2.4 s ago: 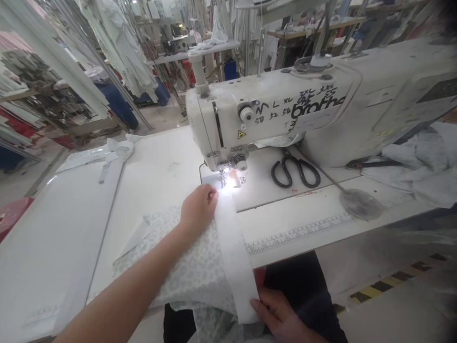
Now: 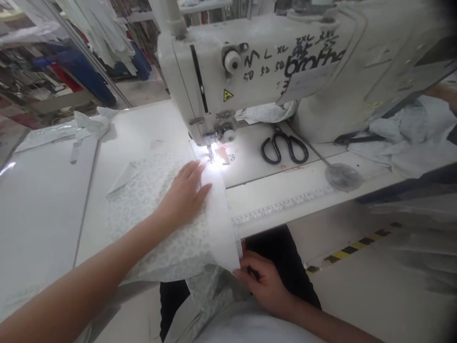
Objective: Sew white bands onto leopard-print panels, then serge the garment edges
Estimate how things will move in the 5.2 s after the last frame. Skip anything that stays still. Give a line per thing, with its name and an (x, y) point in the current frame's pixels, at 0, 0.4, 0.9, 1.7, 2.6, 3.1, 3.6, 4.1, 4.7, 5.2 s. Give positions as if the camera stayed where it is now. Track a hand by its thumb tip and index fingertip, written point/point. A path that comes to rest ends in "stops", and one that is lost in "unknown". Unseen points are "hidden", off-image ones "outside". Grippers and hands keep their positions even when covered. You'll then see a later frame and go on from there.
white fabric band: (219, 208) (222, 213) (220, 212) (214, 210) (218, 211) (212, 189) (212, 182) (217, 194) stops
leopard-print fabric panel: (171, 233) (165, 211) (163, 209) (158, 205) (154, 206) (162, 215) (159, 189) (163, 195) (162, 193) (160, 197)
left hand: (210, 185)/(208, 167) (208, 207)/(208, 186) (208, 209)/(208, 187) (209, 209)/(211, 186) (212, 209)/(214, 189) (203, 168)/(204, 155) (212, 258)/(236, 244) (230, 276)/(241, 273) (233, 277)/(246, 275) (238, 279)/(244, 278)
right hand: (237, 269)/(237, 277) (245, 278)/(251, 290) (246, 281)/(243, 281) (245, 266)/(227, 268) (236, 241)/(228, 251) (221, 187)/(214, 193) (254, 257)/(243, 245) (246, 271)/(242, 272) (246, 276)/(246, 282) (253, 276)/(244, 272)

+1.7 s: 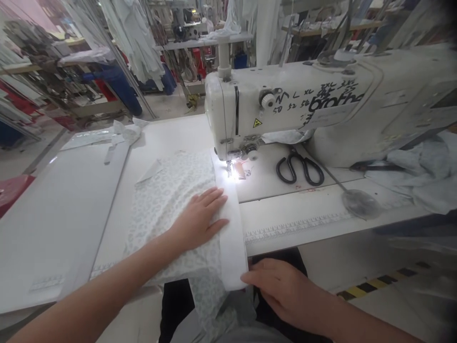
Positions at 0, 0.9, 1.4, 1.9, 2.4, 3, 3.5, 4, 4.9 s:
white fabric band: (231, 221) (235, 222) (229, 200) (230, 194) (235, 206) (236, 207) (234, 206) (233, 206) (226, 182)
leopard-print fabric panel: (180, 210) (176, 211) (183, 222) (179, 194) (181, 196) (180, 195) (179, 199) (179, 193) (181, 183)
left hand: (226, 219)/(228, 197) (229, 220)/(231, 200) (222, 180)/(224, 167) (225, 269)/(250, 258) (243, 291)/(255, 289) (246, 293)/(259, 292) (251, 296)/(257, 295) (225, 237)/(232, 218) (228, 214)/(234, 203)
right hand: (260, 282)/(242, 282) (252, 255)/(244, 263) (239, 200)/(232, 204) (266, 275)/(255, 261) (260, 289)/(254, 289) (259, 294)/(258, 301) (267, 295)/(258, 289) (261, 294)/(257, 297) (246, 222)/(242, 233)

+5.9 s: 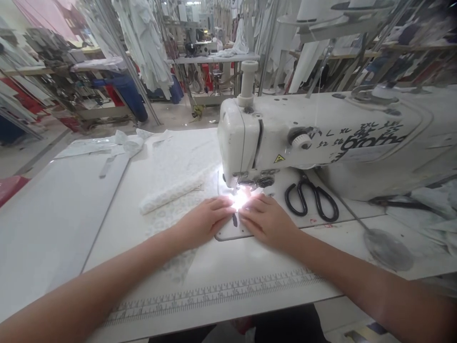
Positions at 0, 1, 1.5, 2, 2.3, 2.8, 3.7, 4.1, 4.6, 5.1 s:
white fabric band: (221, 174) (219, 169) (206, 199) (80, 294) (107, 279) (121, 240) (133, 231) (121, 234) (106, 229) (84, 253)
leopard-print fabric panel: (182, 179) (178, 174) (161, 191) (75, 228) (104, 224) (122, 201) (134, 195) (124, 199) (113, 197) (108, 205)
black scissors: (309, 195) (309, 195) (309, 195) (309, 195) (309, 195) (309, 195) (309, 195) (309, 195) (308, 196) (333, 242)
left hand: (230, 220)/(242, 215) (223, 204)/(232, 196) (202, 206)/(199, 204) unknown
right hand: (246, 219)/(240, 218) (248, 212)/(245, 210) (223, 245)/(211, 237) (151, 336)/(165, 260) (232, 262)/(229, 230) (243, 226)/(238, 208) (245, 231)/(239, 210) (245, 232)/(239, 214) (311, 209)/(322, 207) (325, 251)/(336, 254)

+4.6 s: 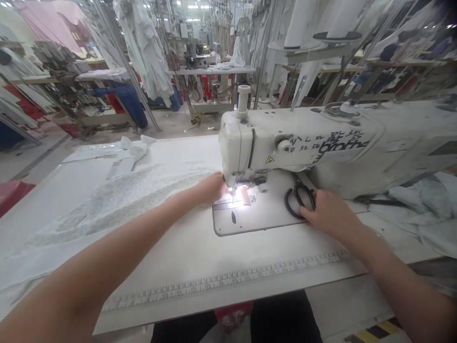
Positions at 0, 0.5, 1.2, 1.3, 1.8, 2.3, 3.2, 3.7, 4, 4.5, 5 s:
white fabric band: (118, 224) (100, 245) outside outside (92, 330) (95, 331) outside outside hidden outside outside
leopard-print fabric panel: (125, 195) (120, 202) (93, 275) (99, 274) (116, 266) (120, 268) (117, 274) (108, 318) outside outside outside
black scissors: (301, 195) (321, 234) (261, 311) (273, 334) (278, 301) (272, 303) (321, 206) stops
left hand: (231, 188)/(234, 186) (229, 192)/(225, 189) (232, 314)/(229, 306) (239, 319)/(236, 301) (233, 293)/(224, 285) (232, 310)/(225, 291) (219, 303)/(225, 275) outside unknown
right hand: (303, 206)/(313, 205) (315, 242)/(325, 245) outside outside (280, 336)/(303, 319) (274, 335)/(301, 326) (259, 308)/(254, 286) outside unknown

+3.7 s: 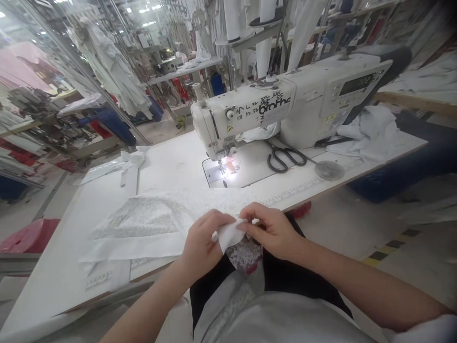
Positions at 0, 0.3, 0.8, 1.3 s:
white fabric band: (154, 247) (177, 279) (174, 296) (155, 331)
leopard-print fabric panel: (154, 216) (179, 237) (165, 275) (192, 326)
left hand: (230, 232)/(237, 226) (269, 295)/(264, 284) (223, 249)/(224, 236) (155, 327)/(154, 315)
right hand: (241, 227)/(241, 227) (264, 288)/(266, 268) (233, 258)/(237, 266) (238, 271)/(241, 270)

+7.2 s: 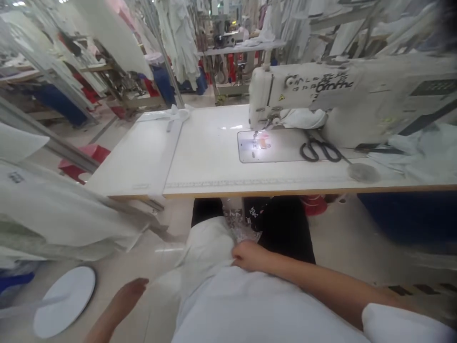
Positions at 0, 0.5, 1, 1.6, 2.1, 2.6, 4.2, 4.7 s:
leopard-print fabric panel: (211, 243) (206, 251) (187, 253) (131, 166) (155, 145) (214, 155) (208, 152) (208, 152)
left hand: (159, 271)/(162, 261) (212, 249)/(213, 247) (193, 241)/(183, 254) (122, 158)/(118, 155) (191, 176)/(189, 166) (196, 180)/(198, 168) unknown
right hand: (235, 266)/(240, 266) (220, 245)/(231, 247) (216, 243)/(217, 244) (244, 134)/(242, 141) (195, 217)/(195, 205) (257, 221)/(252, 221) unknown

